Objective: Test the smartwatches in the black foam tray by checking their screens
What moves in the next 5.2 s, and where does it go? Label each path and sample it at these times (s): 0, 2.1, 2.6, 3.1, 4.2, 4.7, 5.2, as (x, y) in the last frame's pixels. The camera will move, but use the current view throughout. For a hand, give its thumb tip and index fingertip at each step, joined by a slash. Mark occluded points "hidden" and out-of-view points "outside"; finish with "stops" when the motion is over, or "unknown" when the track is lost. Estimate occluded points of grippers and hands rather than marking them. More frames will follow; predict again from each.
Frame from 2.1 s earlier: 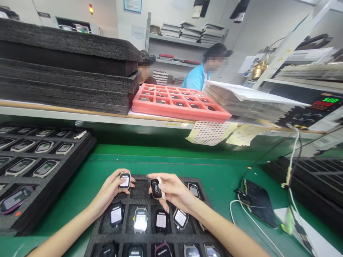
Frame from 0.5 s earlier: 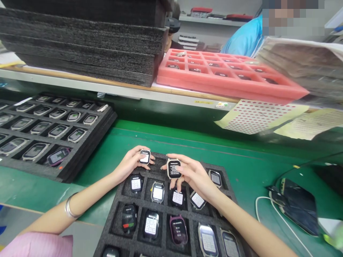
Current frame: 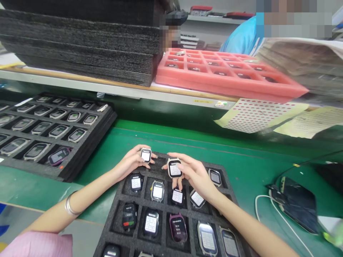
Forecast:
cream-cased smartwatch: (146, 155) hidden hidden (149, 171) (177, 161) (175, 160) (173, 159)
cream-cased smartwatch: (175, 168) hidden hidden (217, 167) (222, 169) (218, 170) (216, 172)

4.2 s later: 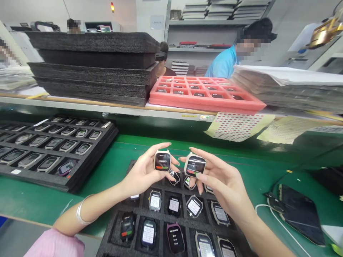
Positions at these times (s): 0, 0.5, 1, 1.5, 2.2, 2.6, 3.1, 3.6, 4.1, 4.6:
cream-cased smartwatch: (162, 161) (161, 160) (159, 160) (158, 159) (140, 169) (138, 170) stops
cream-cased smartwatch: (195, 165) (192, 166) (192, 168) (185, 170) (152, 174) (156, 177) stops
cream-cased smartwatch: (173, 177) (173, 177) (173, 177) (173, 177) (173, 177) (173, 177) (176, 181) (176, 160) (169, 160) (177, 168)
cream-cased smartwatch: (189, 182) (189, 182) (189, 182) (189, 182) (189, 182) (189, 182) (192, 184) (220, 159) (205, 163) (218, 162)
left hand: (171, 170)/(172, 144) (170, 170)/(171, 143) (169, 165)/(170, 144) (169, 167)/(168, 144) (142, 176)/(147, 159) (154, 177)/(155, 166) (176, 184)/(174, 176) (177, 171)/(177, 154) (171, 173)/(176, 150) (183, 172)/(185, 157)
right hand: (195, 172)/(191, 148) (193, 173)/(189, 148) (194, 165)/(187, 152) (186, 177)/(181, 152) (153, 181)/(147, 166) (192, 181)/(189, 174) (187, 188)/(191, 182) (207, 167)/(205, 144) (195, 175)/(196, 146) (206, 170)/(206, 143)

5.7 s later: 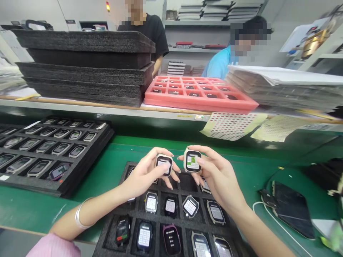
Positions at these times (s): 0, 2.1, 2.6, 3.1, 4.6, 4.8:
cream-cased smartwatch: (163, 165) hidden hidden (148, 162) (163, 159) (163, 160)
cream-cased smartwatch: (192, 161) hidden hidden (201, 152) (195, 164) (194, 166)

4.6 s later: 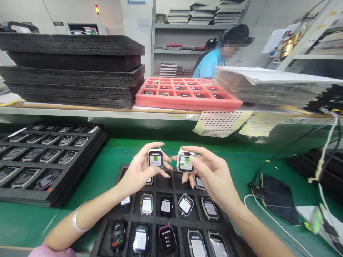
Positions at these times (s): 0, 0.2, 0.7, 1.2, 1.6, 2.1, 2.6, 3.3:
cream-cased smartwatch: (155, 159) (155, 159) (154, 157) (161, 165) (165, 179) stops
cream-cased smartwatch: (185, 161) (184, 164) (180, 161) (178, 167) (182, 181) stops
silver-cased smartwatch: (200, 183) (200, 183) (200, 183) (200, 183) (200, 183) (199, 182) (193, 171) (184, 162)
black smartwatch: (126, 201) (126, 201) (126, 201) (126, 201) (126, 201) (125, 197) (124, 199) (144, 154)
left hand: (165, 165)/(165, 144) (163, 158)/(164, 149) (164, 165)/(162, 142) (169, 177)/(168, 151) (170, 186)/(170, 175) (128, 193)/(134, 187) (121, 205)/(124, 193) (155, 163)/(150, 139)
right hand: (189, 157)/(182, 149) (189, 157)/(180, 151) (180, 167)/(177, 144) (178, 175)/(174, 160) (190, 184)/(185, 171) (200, 186)/(198, 176) (195, 176)/(193, 165) (186, 161)/(182, 145)

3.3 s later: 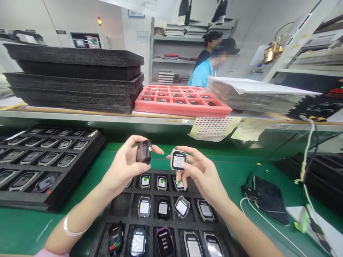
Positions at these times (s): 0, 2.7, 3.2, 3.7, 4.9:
silver-cased smartwatch: (178, 161) hidden hidden (173, 150) (176, 151)
black smartwatch: (144, 152) hidden hidden (140, 154) (153, 149)

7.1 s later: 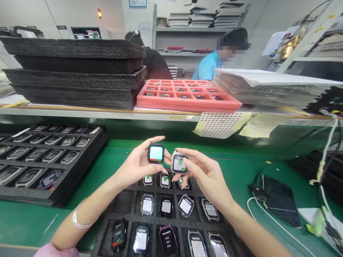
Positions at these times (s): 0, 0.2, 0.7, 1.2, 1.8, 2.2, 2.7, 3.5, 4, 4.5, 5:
silver-cased smartwatch: (180, 163) (178, 162) (179, 163) (205, 187) (198, 177) (193, 174) (195, 176) stops
black smartwatch: (156, 153) (155, 152) (155, 151) (121, 200) (123, 192) (124, 190) (127, 188) stops
silver smartwatch with yellow dot: (147, 204) (147, 204) (147, 204) (147, 204) (147, 204) (147, 204) (147, 204) (147, 204) (152, 203) (157, 202) (205, 153)
silver-cased smartwatch: (210, 209) (210, 209) (210, 209) (210, 209) (210, 209) (210, 209) (210, 209) (210, 209) (227, 218) (311, 211) hidden
black foam tray of smartwatches: (167, 221) (167, 221) (167, 221) (167, 221) (164, 211) (163, 206) stops
left hand: (165, 166)/(166, 137) (162, 165)/(164, 136) (166, 165)/(164, 136) (125, 205)/(131, 186) (127, 195)/(131, 181) (139, 193)/(142, 185) (124, 184)/(128, 166) (142, 194)/(146, 185) (141, 199)/(145, 192) (145, 196)/(153, 191) (177, 162)/(177, 143)
right hand: (183, 161)/(176, 149) (180, 169)/(175, 145) (176, 177)/(174, 147) (204, 191)/(200, 177) (200, 174)/(196, 171) (197, 174)/(194, 173) (215, 191)/(209, 179) (207, 206)/(198, 193) (205, 213)/(201, 197) (228, 181)/(213, 165) (211, 154)/(221, 130)

